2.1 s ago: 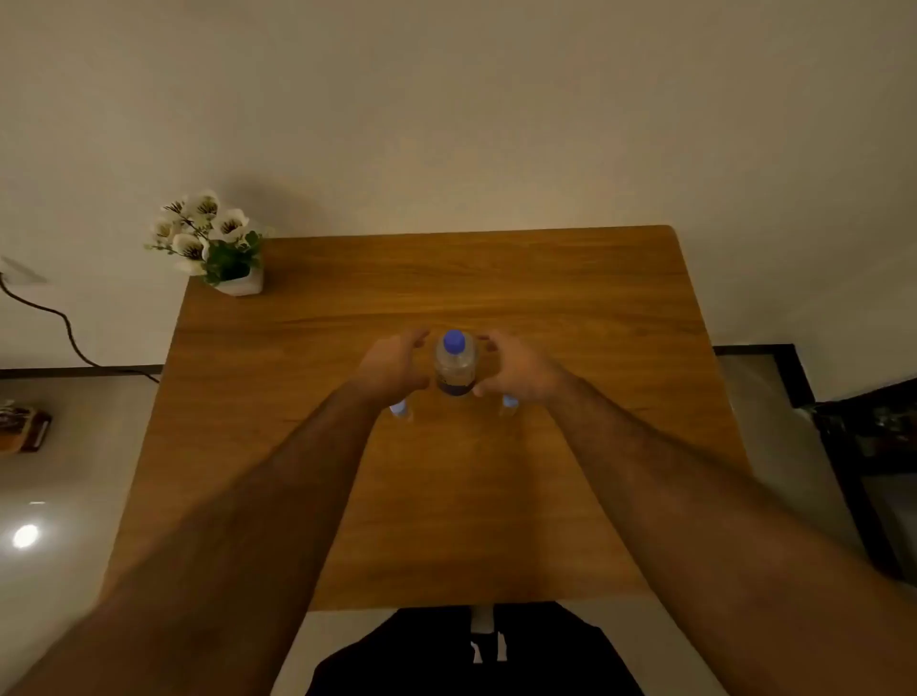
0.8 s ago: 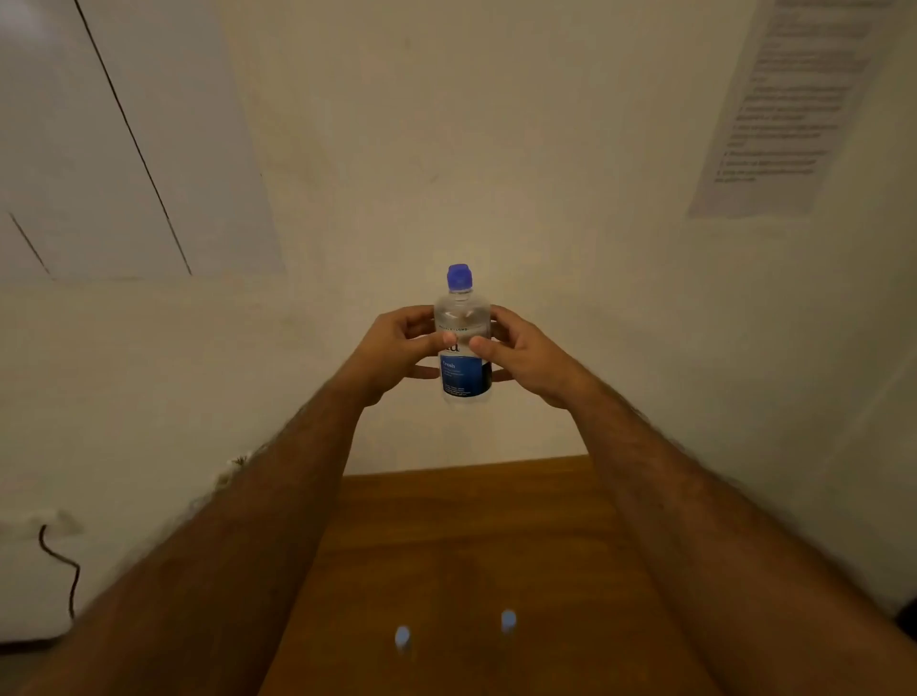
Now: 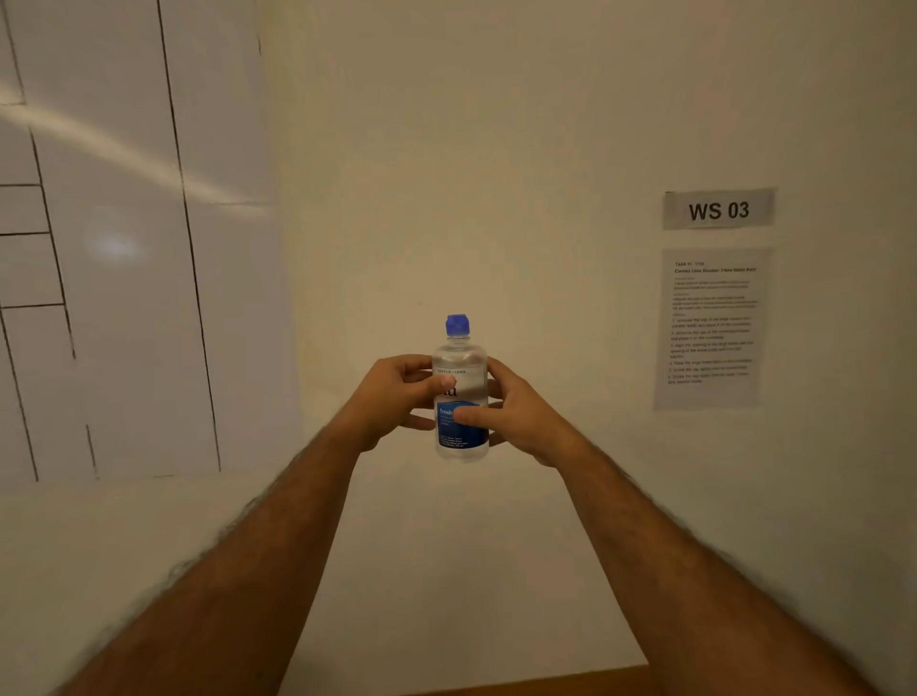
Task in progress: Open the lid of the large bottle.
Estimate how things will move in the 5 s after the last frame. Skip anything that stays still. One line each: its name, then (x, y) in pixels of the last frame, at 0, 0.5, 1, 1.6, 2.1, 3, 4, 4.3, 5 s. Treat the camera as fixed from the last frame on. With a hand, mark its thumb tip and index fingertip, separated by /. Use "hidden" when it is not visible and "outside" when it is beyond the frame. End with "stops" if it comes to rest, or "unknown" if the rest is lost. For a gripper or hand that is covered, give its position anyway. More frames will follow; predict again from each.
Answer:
large clear bottle with blue label: (461, 400) (467, 359) (463, 375) (470, 395) (477, 398) (480, 402) (481, 411) (479, 419) (487, 453)
dark blue bottle cap: (457, 326) (464, 282) (457, 296) (464, 317) (473, 320) (478, 324) (476, 337) (474, 343) (446, 389)
left hand: (450, 379)/(448, 362) (453, 320)/(448, 309) (479, 278)/(474, 268) (489, 312)/(462, 315) (481, 321)/(480, 311) (485, 317)/(496, 303) (488, 332)/(487, 330) (489, 332)/(477, 338) (447, 386)/(442, 379)
right hand: (451, 410)/(464, 357) (455, 368)/(472, 319) (451, 384)/(469, 335) (458, 404)/(475, 352) (465, 407)/(483, 356) (466, 408)/(486, 358) (467, 424)/(487, 371) (469, 429)/(487, 375) (471, 470)/(492, 413)

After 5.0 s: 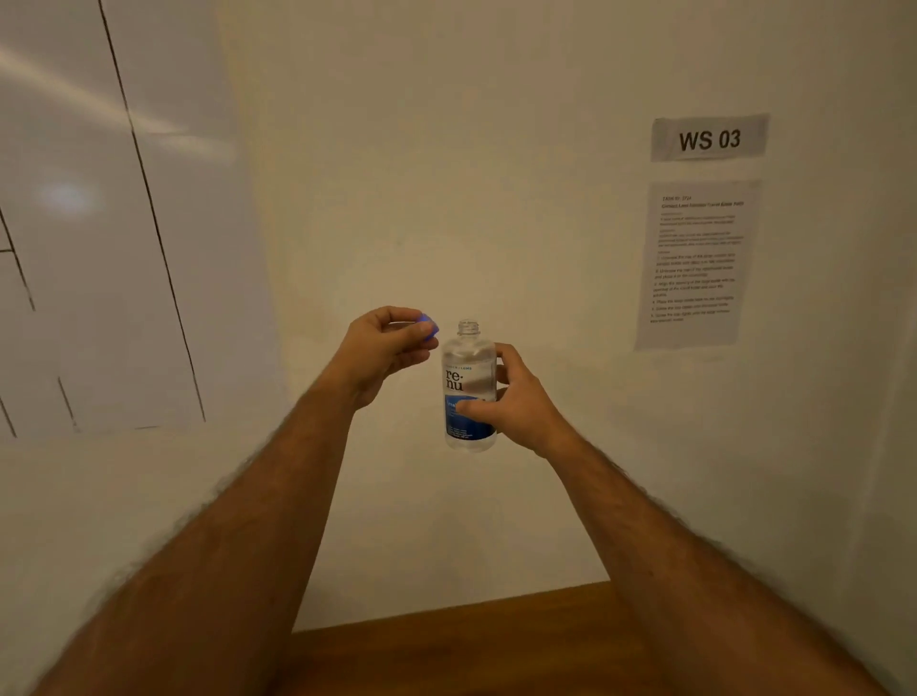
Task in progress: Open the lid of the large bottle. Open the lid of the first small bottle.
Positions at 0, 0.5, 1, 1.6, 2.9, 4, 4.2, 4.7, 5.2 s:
large clear bottle with blue label: (470, 390) (468, 471) (474, 587) (474, 683) (472, 694) stops
dark blue bottle cap: (427, 327) (417, 460) (420, 616) outside outside stops
small clear bottle: hidden outside outside outside outside outside outside (496, 595) (480, 483)
small light blue cap: hidden outside outside outside outside outside outside (491, 568) (475, 455)
left hand: (428, 324)/(423, 318) (423, 468)/(416, 450) (427, 627)/(413, 597) outside outside outside outside (497, 595)/(502, 595) (480, 478)/(489, 477)
right hand: (455, 407)/(474, 352) (456, 492)/(476, 439) (464, 615)/(482, 553) outside/(477, 650) outside/(493, 672) outside outside (490, 624)/(498, 596) (477, 502)/(480, 482)

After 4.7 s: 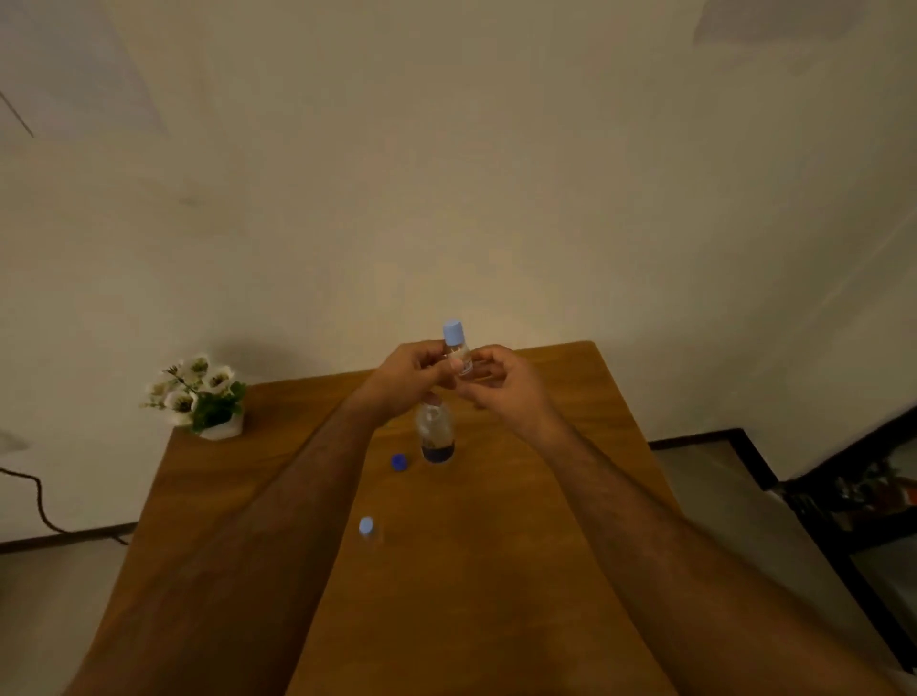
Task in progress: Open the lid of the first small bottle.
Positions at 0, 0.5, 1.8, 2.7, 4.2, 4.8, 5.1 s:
small clear bottle: (458, 360) (442, 230) outside outside outside outside outside
small light blue cap: (454, 333) (434, 186) outside outside outside outside outside
left hand: (460, 359)/(466, 359) (442, 225)/(456, 225) outside outside outside outside outside
right hand: (452, 385)/(461, 360) (437, 257)/(443, 231) outside outside outside outside (405, 22)/outside

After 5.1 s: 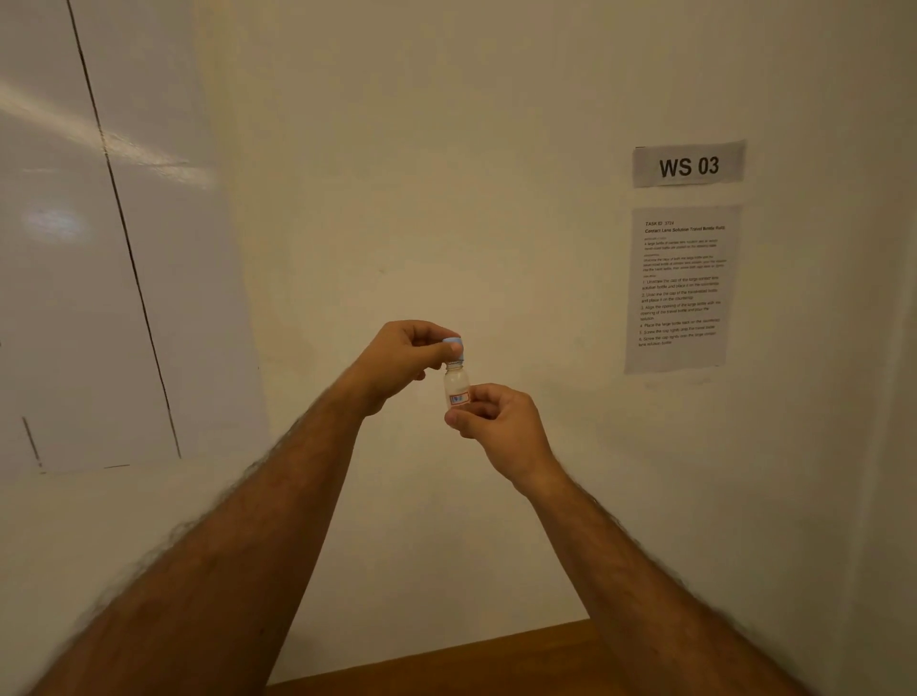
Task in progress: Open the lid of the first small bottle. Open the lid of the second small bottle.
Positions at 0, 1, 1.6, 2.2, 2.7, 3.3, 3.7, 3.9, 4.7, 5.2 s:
small clear bottle: (457, 387) (504, 465) (531, 617) outside outside stops
small light blue cap: (453, 349) (462, 471) (497, 666) outside stops
small clear bottle: hidden hidden hidden outside outside outside outside outside outside (404, 592)
small light blue cap: hidden hidden hidden outside outside outside outside outside outside (398, 560)
left hand: (457, 341)/(461, 339) (459, 468)/(461, 459) (502, 674)/(494, 654) outside outside outside outside outside outside (403, 575)/(401, 559)
right hand: (445, 411)/(456, 393) (491, 488)/(498, 472) (522, 649)/(526, 626) outside outside outside outside outside outside (398, 612)/(407, 580)

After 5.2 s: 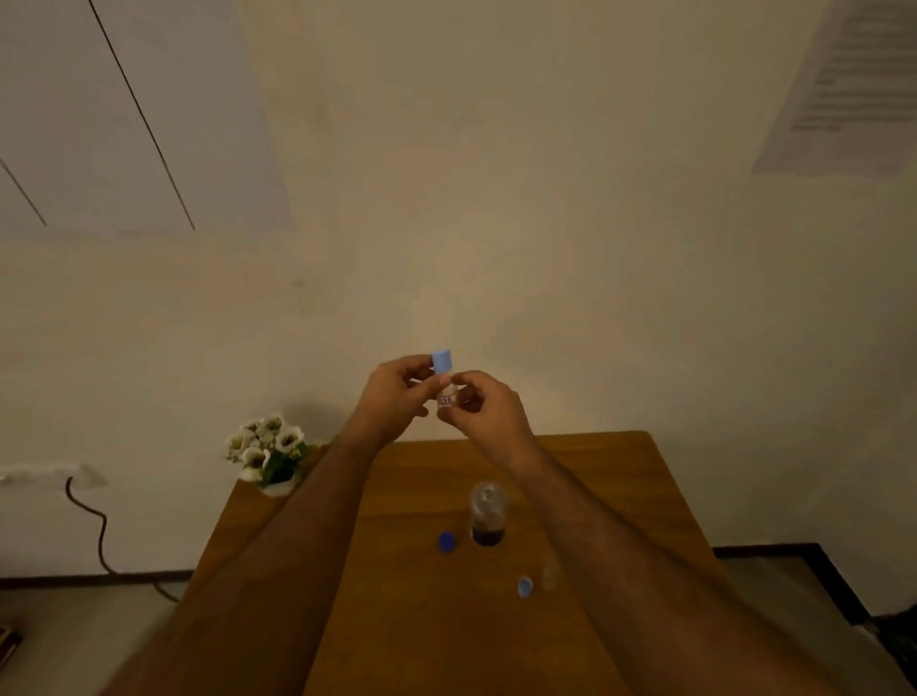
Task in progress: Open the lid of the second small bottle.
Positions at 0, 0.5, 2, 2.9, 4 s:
small clear bottle: (446, 390) (473, 220) (487, 90) (499, 99) (494, 116)
small light blue cap: (441, 360) (473, 172) outside (503, 12) (500, 23)
left hand: (445, 375)/(442, 360) (448, 149)/(457, 136) outside (479, 13)/outside (522, 18)/(509, 36)
right hand: (438, 407)/(448, 380) (461, 245)/(481, 207) (474, 113)/(478, 87) (489, 129)/(492, 107) (482, 154)/(501, 125)

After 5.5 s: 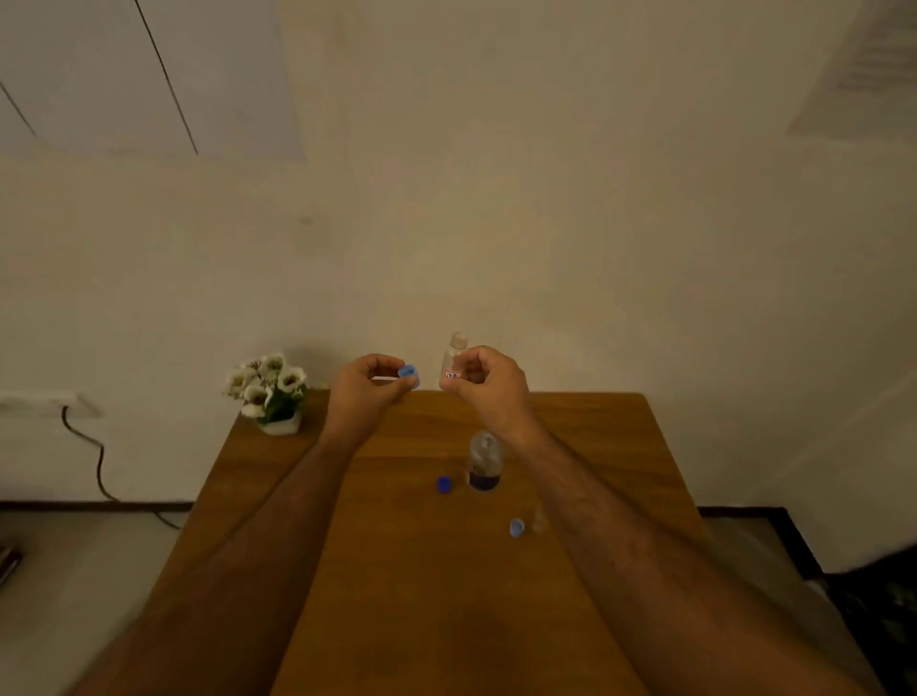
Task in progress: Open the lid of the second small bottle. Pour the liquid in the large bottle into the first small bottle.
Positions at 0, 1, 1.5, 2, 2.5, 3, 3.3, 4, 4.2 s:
large clear bottle with blue label: (484, 462) (484, 462) (484, 462) (484, 462) (484, 462) (489, 454) (490, 450) (527, 404) (557, 362)
small clear bottle: (454, 357) (448, 518) (442, 532) stops
small light blue cap: (408, 375) (420, 529) (419, 539) stops
left hand: (418, 379)/(406, 369) (423, 539)/(419, 523) (421, 547)/(418, 530) (424, 557)/(413, 521) (420, 484)/(416, 469) (479, 480)/(472, 439) (487, 479)/(479, 441) (518, 425)/(510, 387) (539, 372)/(528, 341)
right hand: (440, 382)/(452, 364) (441, 533)/(448, 518) (437, 544)/(439, 528) (446, 541)/(445, 520) (489, 494)/(488, 487) (497, 483)/(502, 442) (478, 485)/(484, 442) (505, 422)/(514, 387) (532, 377)/(543, 340)

